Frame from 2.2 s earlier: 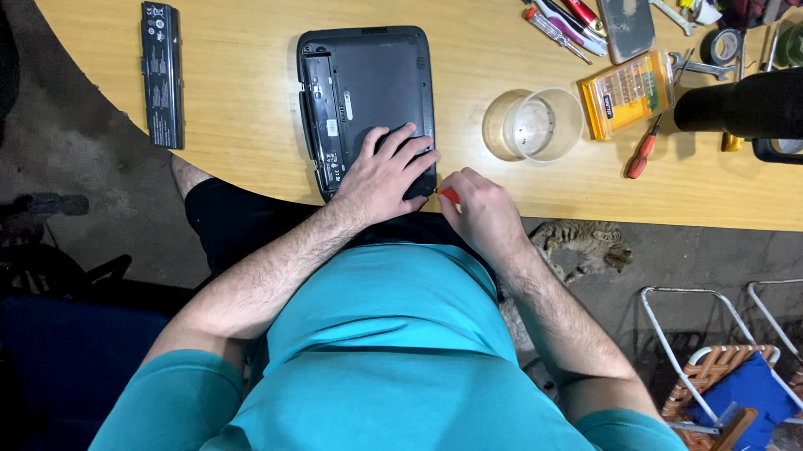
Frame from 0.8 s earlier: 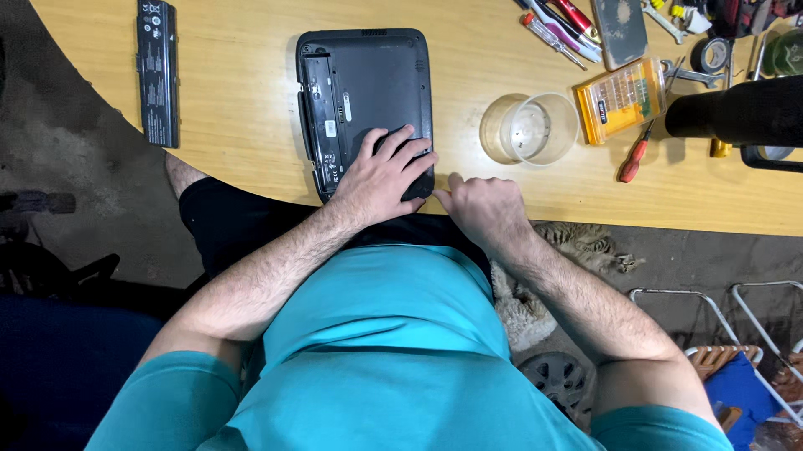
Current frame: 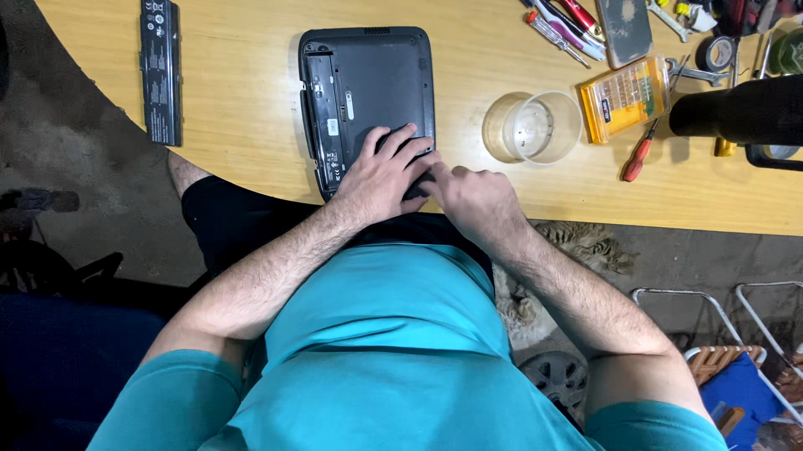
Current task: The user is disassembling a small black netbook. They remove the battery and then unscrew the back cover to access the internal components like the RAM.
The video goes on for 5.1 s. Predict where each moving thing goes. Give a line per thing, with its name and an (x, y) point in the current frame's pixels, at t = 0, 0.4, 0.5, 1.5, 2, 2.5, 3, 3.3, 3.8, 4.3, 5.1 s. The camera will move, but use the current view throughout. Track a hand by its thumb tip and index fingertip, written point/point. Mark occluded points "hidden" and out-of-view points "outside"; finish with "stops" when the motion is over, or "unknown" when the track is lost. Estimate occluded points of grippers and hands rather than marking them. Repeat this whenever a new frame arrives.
orange and red precision screwdriver: hidden hidden hidden hidden hidden (437, 188) (440, 189) (442, 189) (445, 190) (458, 187) (446, 190)
left hand: (421, 200)/(436, 157) (420, 202)/(435, 157) (420, 202)/(432, 159) (421, 202)/(428, 164) (422, 200)/(432, 160) (420, 200)/(432, 159) (421, 201)/(430, 161) (420, 200)/(431, 160) (420, 201)/(433, 158) (426, 185)/(432, 153) (428, 168)/(431, 165)
right hand: (428, 189)/(443, 175) (418, 197)/(437, 184) (424, 189)/(436, 175) (438, 188)/(429, 172) (439, 198)/(436, 178) (430, 196)/(440, 176) (426, 190)/(438, 170) (432, 190)/(435, 164) (451, 194)/(442, 183) (455, 196)/(462, 182) (452, 184)/(450, 183)

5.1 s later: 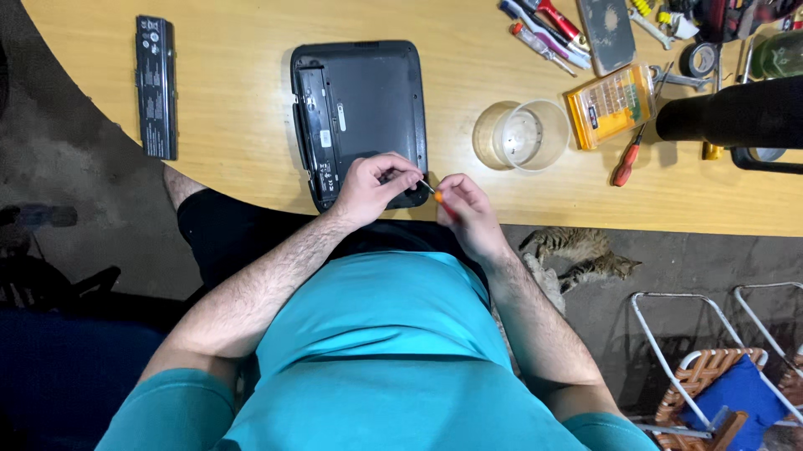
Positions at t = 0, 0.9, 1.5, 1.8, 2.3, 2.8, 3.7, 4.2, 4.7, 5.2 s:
small black netbook: (360, 125) (360, 125) (360, 125) (360, 125) (362, 126) (367, 126) (359, 143) (365, 157) (360, 158) (353, 154)
orange and red precision screwdriver: (438, 197) (446, 195) (549, 155) (541, 169) (459, 183) (457, 185) (466, 155) (474, 183) (473, 180) (450, 173)
left hand: (419, 176)/(421, 173) (425, 207)/(420, 200) (426, 206)/(414, 199) (425, 207)/(428, 188) (365, 187)/(361, 166) (306, 184)/(295, 153) (278, 146)/(261, 129) (274, 139)/(270, 112) (272, 135)/(267, 110) (265, 140)/(261, 100)
right hand: (444, 191)/(441, 190) (429, 202)/(430, 201) (540, 151)/(540, 147) (528, 157)/(518, 171) (439, 176)/(429, 173) (434, 184)/(421, 175) (448, 148)/(448, 130) (457, 178)/(452, 157) (452, 176)/(443, 157) (432, 167)/(433, 147)

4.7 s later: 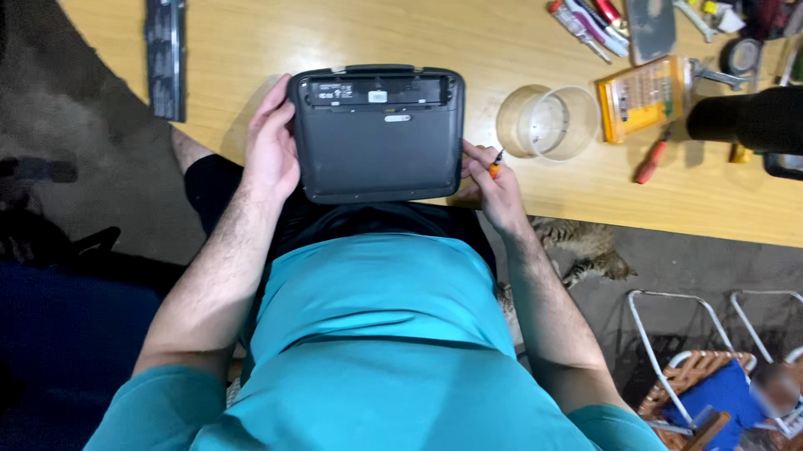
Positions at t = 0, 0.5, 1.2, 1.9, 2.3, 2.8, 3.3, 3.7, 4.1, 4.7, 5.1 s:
small black netbook: (378, 135) (372, 132) (450, 134) (388, 141) (381, 138) (380, 137) (382, 136) (393, 121) (400, 117) (398, 102) (398, 81)
orange and red precision screwdriver: (494, 168) (471, 158) (493, 129) (498, 140) (483, 134) (492, 172) (477, 231) (470, 222) (457, 218) (446, 203) (446, 201)
left hand: (290, 105)/(286, 78) (287, 109)/(283, 65) (437, 169)/(438, 88) (365, 216)/(399, 128) (372, 211)/(414, 134) (381, 208)/(431, 131) (382, 208)/(435, 127) (392, 195)/(447, 112) (407, 171)/(458, 143) (440, 5)/outside (430, 86)/outside
right hand: (473, 162)/(465, 141) (453, 151)/(455, 129) (460, 137)/(447, 134) (478, 121)/(466, 115) (461, 124)/(454, 128) (471, 159)/(462, 155) (462, 222)/(455, 203) (465, 224)/(455, 193) (455, 218)/(454, 197) (446, 203)/(447, 175) (448, 201)/(443, 171)

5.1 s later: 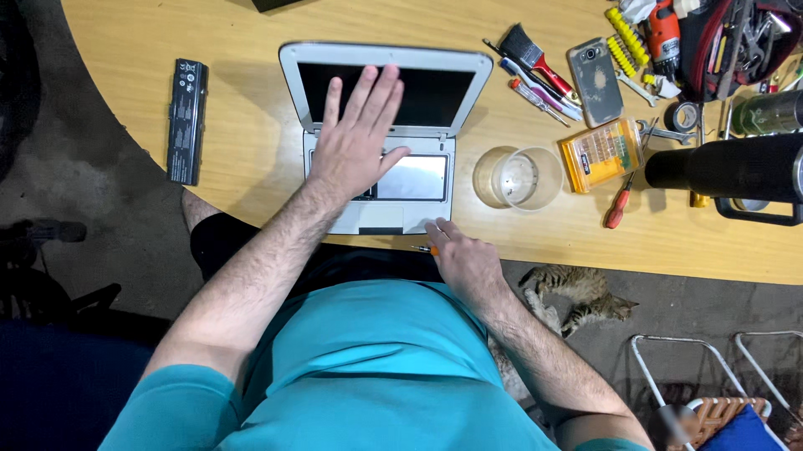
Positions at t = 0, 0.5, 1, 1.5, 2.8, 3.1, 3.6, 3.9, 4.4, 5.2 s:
orange and red precision screwdriver: (432, 249) (431, 250) (452, 235) (465, 223) (470, 231) (475, 226) (467, 216) (461, 214) (461, 208) (459, 207)
left hand: (410, 151)/(400, 79) (362, 167)/(349, 108) (381, 199)/(369, 157) (376, 215)/(371, 167) (375, 230)/(368, 191) (392, 231)/(396, 195) (419, 224)/(417, 206) (424, 224)/(415, 208) (430, 206)/(428, 193) (430, 205)/(428, 194)
right hand: (433, 249)/(428, 222) (430, 247)/(427, 223) (444, 228)/(438, 212) (454, 213)/(442, 205) (456, 221)/(445, 217) (460, 220)/(453, 220) (467, 220)/(465, 218) (462, 219)/(460, 209) (454, 209)/(459, 205) (453, 210)/(457, 205)

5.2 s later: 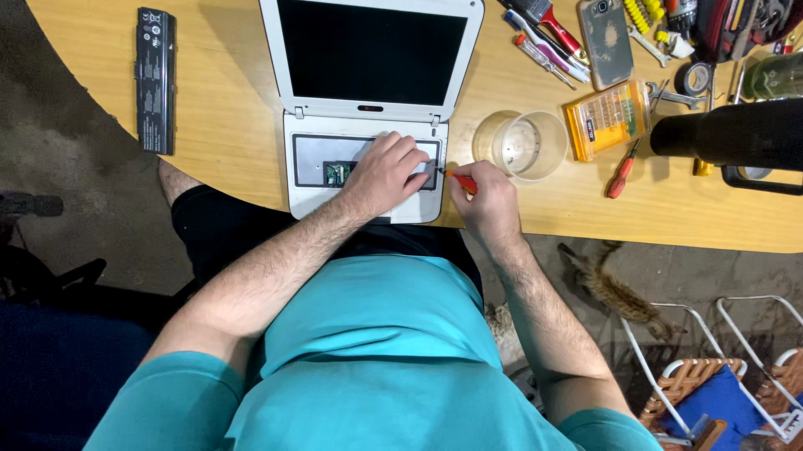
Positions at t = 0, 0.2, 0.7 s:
right hand: (450, 180)/(454, 175) (449, 178)/(454, 174) (435, 156)/(436, 151)

